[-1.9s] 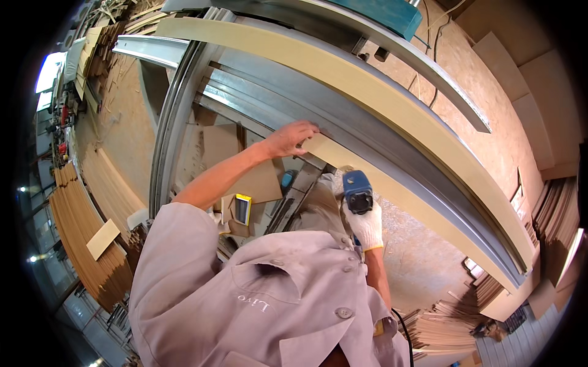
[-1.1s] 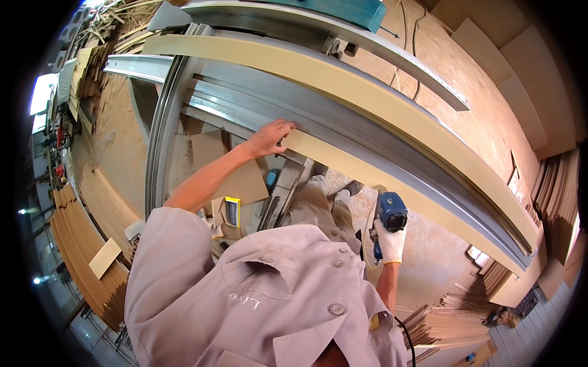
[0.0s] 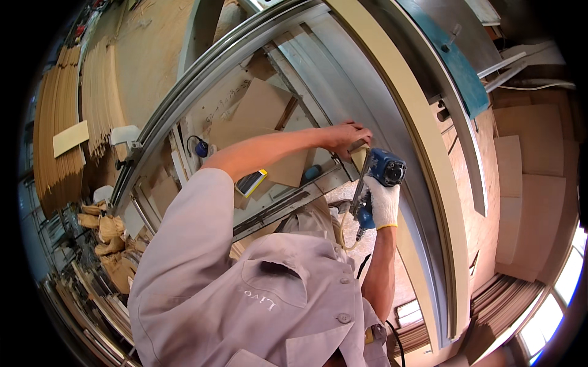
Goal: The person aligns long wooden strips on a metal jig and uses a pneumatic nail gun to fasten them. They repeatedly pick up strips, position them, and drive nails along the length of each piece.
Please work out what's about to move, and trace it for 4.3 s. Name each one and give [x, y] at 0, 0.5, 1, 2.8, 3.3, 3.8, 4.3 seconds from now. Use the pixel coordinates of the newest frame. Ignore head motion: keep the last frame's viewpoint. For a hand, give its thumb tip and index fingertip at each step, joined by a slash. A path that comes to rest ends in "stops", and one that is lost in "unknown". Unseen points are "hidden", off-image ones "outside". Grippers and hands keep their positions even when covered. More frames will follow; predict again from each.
blue pneumatic nail gun: [381, 174] [376, 179] [371, 182] [388, 222] [281, 156] [294, 160] [294, 160]
long layered wooden strip with a brown side: [409, 252] [408, 245] [403, 237] [411, 253] [411, 253] [420, 274] [411, 267]
left hand: [351, 159]/[369, 143] [350, 160]/[370, 142] [349, 158]/[371, 142] [336, 144]/[355, 126] [269, 216]/[266, 208] [356, 180]/[361, 169] [421, 171]/[445, 170]
right hand: [367, 178]/[370, 174] [363, 185]/[365, 181] [357, 190]/[360, 186] [370, 224]/[372, 222] [287, 170]/[289, 158] [365, 212]/[369, 202] [424, 282]/[428, 279]

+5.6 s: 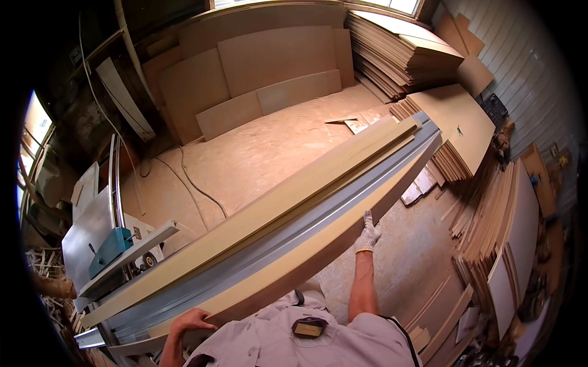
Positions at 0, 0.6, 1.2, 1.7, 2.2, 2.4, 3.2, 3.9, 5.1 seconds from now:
long layered wooden strip with a brown side: [308, 257] [334, 231] [335, 231] [333, 232] [334, 233] [334, 232] [297, 261] [282, 267] [337, 223]
long thin pale wooden strip: [262, 216] [262, 216] [262, 216] [262, 216] [262, 216] [262, 216] [262, 216] [262, 216] [294, 210]
left hand: [215, 329]/[210, 323] [265, 294]/[255, 276] [258, 297]/[250, 276] [258, 298]/[252, 279] [258, 298]/[251, 278] [259, 299]/[253, 280] [266, 292]/[258, 275] [268, 286]/[260, 271] [196, 283]/[191, 266]
right hand: [368, 212]/[373, 211] [392, 185]/[397, 191] [380, 195]/[389, 199] [383, 200]/[387, 185] [378, 198]/[376, 197] [382, 200]/[378, 197] [380, 206]/[369, 198] [380, 203]/[370, 194] [337, 189]/[328, 179]

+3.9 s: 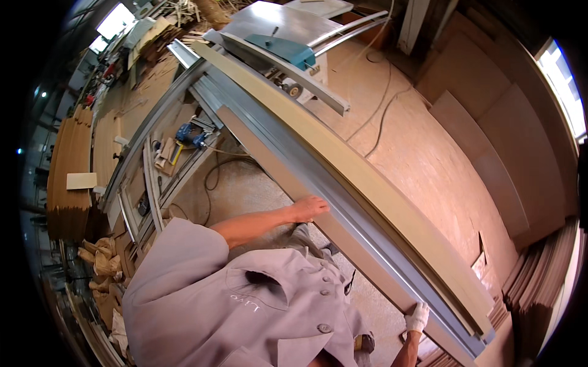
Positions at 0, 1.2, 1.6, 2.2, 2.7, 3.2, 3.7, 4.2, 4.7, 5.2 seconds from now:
long layered wooden strip with a brown side: [335, 232] [391, 284] [391, 284] hidden hidden hidden hidden hidden hidden hidden
long thin pale wooden strip: [349, 170] [386, 229] [392, 247] [382, 279] [371, 268] [361, 262] [328, 216] [294, 171] [285, 155] [283, 154]
left hand: [313, 221]/[327, 211] [297, 150]/[314, 141] [316, 192]/[324, 188] [337, 259]/[366, 243] [282, 194]/[305, 181] [291, 206]/[306, 197] [306, 219]/[319, 198] [239, 117]/[228, 110] [244, 122]/[238, 114] [244, 121]/[238, 115]
right hand: [408, 316]/[417, 305] [426, 277]/[435, 265] [451, 300]/[449, 293] [414, 329]/[437, 320] [402, 315]/[418, 304] [421, 319]/[427, 312] [417, 320]/[428, 310] [306, 209]/[323, 186] [279, 172]/[291, 160] [279, 173]/[291, 160]

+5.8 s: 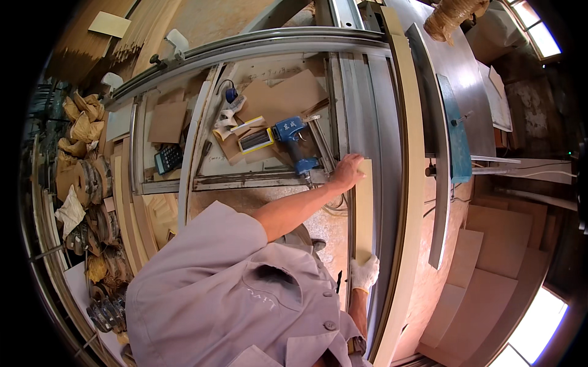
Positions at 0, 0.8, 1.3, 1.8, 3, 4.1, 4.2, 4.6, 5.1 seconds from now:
blue pneumatic nail gun: [292, 138] [292, 138] [292, 138] [290, 139] [301, 347] hidden hidden [257, 362] outside
long thin pale wooden strip: [364, 229] [365, 228] [366, 226] [360, 226] [352, 341] outside outside outside outside
left hand: [363, 176]/[361, 158] [363, 173]/[362, 158] [355, 165]/[350, 151] [307, 156]/[297, 157] [302, 329]/[308, 333] outside outside outside outside
right hand: [355, 260]/[370, 257] [355, 258]/[370, 254] [355, 259]/[371, 255] [353, 254]/[376, 251] [309, 333]/[309, 330] [236, 340]/[237, 338] [240, 342]/[241, 340] [253, 363]/[253, 361] outside

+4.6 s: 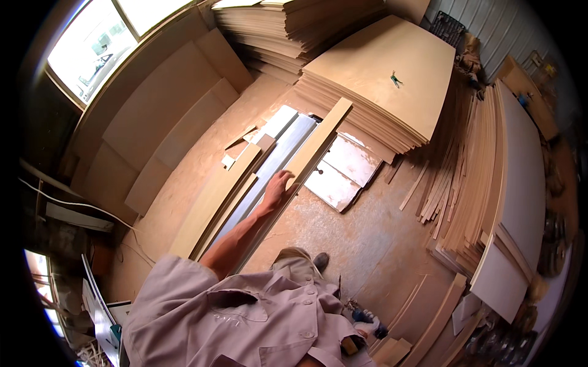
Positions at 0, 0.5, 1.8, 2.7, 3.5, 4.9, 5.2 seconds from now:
blue pneumatic nail gun: [366, 320] [417, 252] [383, 89] [361, 115] [360, 111] [366, 104] [367, 107]
long thin pale wooden strip: [301, 165] [314, 140] [315, 136] [313, 140] [316, 137] [307, 156] [307, 156]
left hand: [297, 184]/[292, 176] [346, 119]/[340, 113] [349, 129]/[340, 119] stops
right hand: [377, 315]/[373, 318] [425, 242]/[423, 246] [383, 99]/[385, 100] [365, 120]/[368, 123] [364, 114]/[367, 117] [372, 113]/[370, 111] [373, 116]/[372, 113]

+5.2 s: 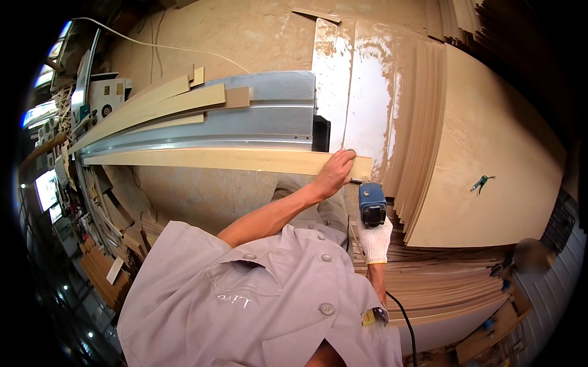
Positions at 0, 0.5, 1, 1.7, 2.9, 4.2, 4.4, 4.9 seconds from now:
blue pneumatic nail gun: [371, 204] [362, 218] [310, 197] [272, 184] [354, 191] [274, 188] [287, 188] [316, 192]
long thin pale wooden strip: [253, 161] [240, 159] [237, 159] [201, 159] [243, 157] [201, 156] [201, 156] [237, 156]
left hand: [346, 177]/[353, 163] [320, 175]/[323, 160] [230, 169]/[229, 155] [230, 169]/[229, 159] [229, 168]/[225, 163] [234, 164]/[232, 157] [234, 164]/[232, 158] [231, 164]/[226, 161]
right hand: [358, 217]/[366, 210] [344, 228]/[354, 223] [300, 210]/[308, 203] [265, 200]/[271, 192] [338, 200]/[344, 200] [268, 201]/[275, 198] [279, 202]/[284, 200] [303, 206]/[310, 202]

